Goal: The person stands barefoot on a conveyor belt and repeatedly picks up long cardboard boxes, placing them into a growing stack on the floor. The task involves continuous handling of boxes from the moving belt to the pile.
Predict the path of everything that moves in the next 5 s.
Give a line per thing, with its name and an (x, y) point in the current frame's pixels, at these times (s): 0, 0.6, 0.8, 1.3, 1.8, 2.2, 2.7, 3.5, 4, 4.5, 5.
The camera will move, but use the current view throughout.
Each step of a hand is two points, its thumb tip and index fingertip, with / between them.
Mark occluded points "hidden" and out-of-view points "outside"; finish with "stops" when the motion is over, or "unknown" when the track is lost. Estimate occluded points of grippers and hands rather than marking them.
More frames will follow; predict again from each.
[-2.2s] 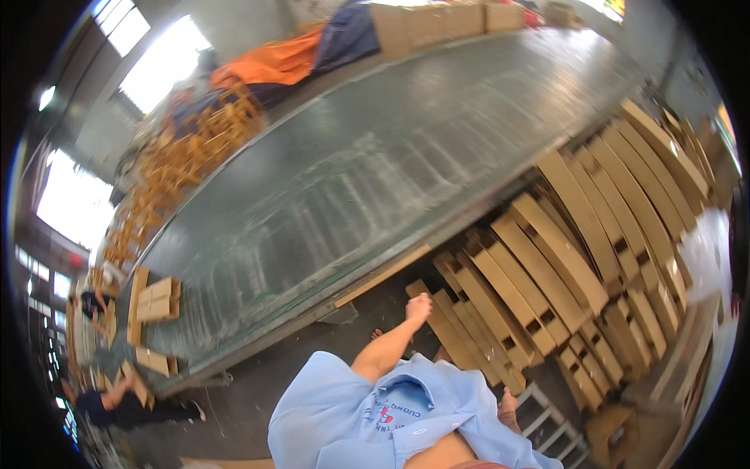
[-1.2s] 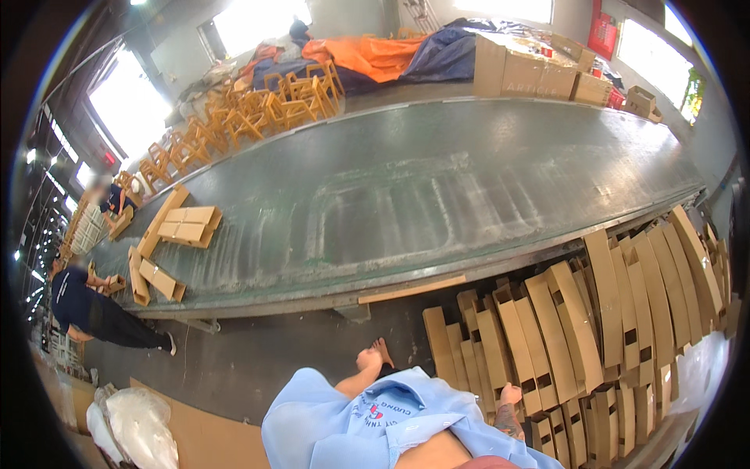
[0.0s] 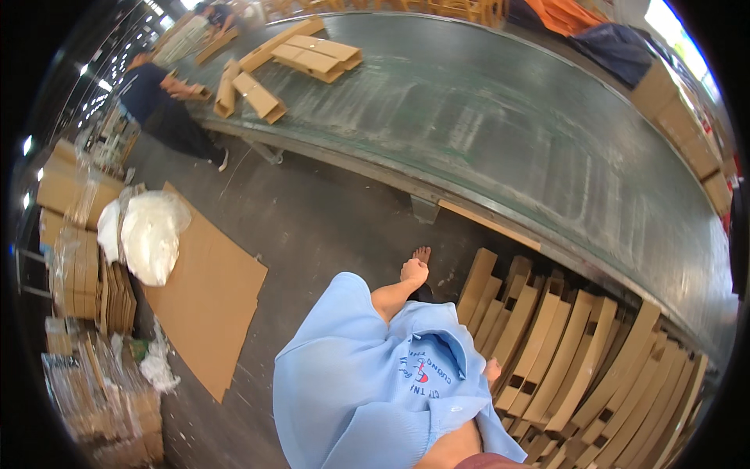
long cardboard box: (259, 97) (259, 97) (259, 97) (259, 97) (259, 97) (259, 97) (259, 97) (259, 97) (259, 97) (260, 83) (269, 79)
left hand: (422, 263)/(420, 266) (410, 259)/(410, 261) (411, 256)/(411, 258) (412, 253)/(411, 256) (394, 257)/(393, 258) (368, 251)/(369, 254) (372, 227)/(372, 239) (312, 189)/(315, 197) (288, 116)/(273, 126) (304, 106)/(278, 118) (313, 104)/(287, 115)
right hand: (493, 358)/(492, 362) (504, 341)/(505, 343) (503, 337)/(503, 339) (487, 352)/(485, 357) (466, 350)/(464, 359) (467, 344)/(466, 350) (455, 337)/(453, 340) (451, 268)/(449, 272) (439, 186)/(439, 190) (392, 79)/(396, 87) (392, 80)/(393, 75)

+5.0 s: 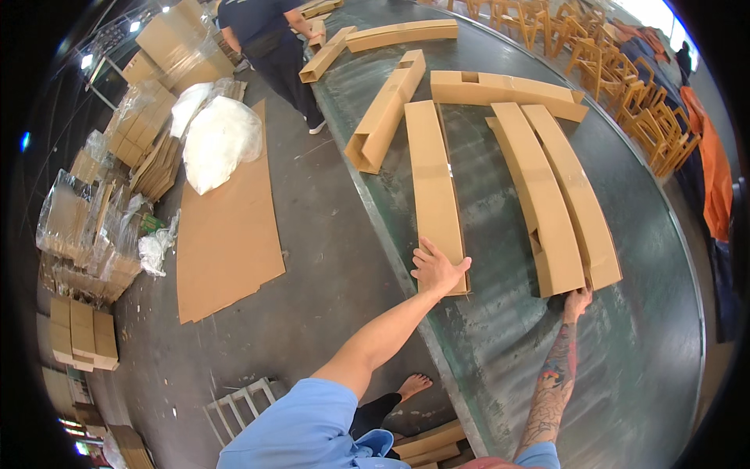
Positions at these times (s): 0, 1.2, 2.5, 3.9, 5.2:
long cardboard box: (436, 193) (501, 234) outside outside hidden
pair of long cardboard boxes: (555, 193) (569, 209) outside outside hidden
left hand: (465, 263)/(419, 241) (493, 323)/(453, 278) outside outside (401, 439)/(400, 430)
right hand: (572, 286)/(578, 279) (580, 285)/(592, 280) outside outside (362, 466)/(362, 467)

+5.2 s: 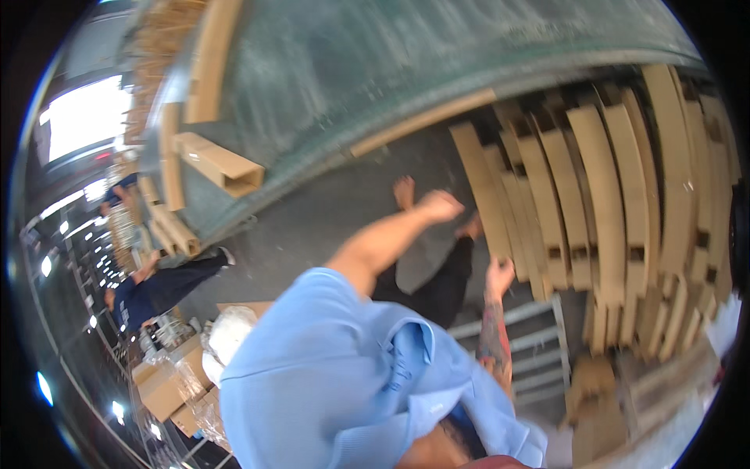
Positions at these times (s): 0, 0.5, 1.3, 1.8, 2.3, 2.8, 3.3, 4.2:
long cardboard box with square cutout: (213, 56) (213, 56) (213, 56) (213, 56) (213, 56) (213, 56) (229, 38) (278, 56)
left hand: (455, 207)/(450, 206) (291, 202)/(296, 204) (332, 224)/(338, 225) (352, 257)/(354, 257) (311, 235)/(315, 238) (239, 169)/(225, 192) (247, 158)/(232, 186) (259, 150)/(237, 180)
right hand: (495, 256)/(501, 256) (476, 283)/(484, 285) (511, 261)/(509, 265) (529, 214)/(528, 217) (461, 155)/(464, 158) (225, 91)/(231, 83) (220, 59)/(227, 47) (305, 156)/(295, 106)

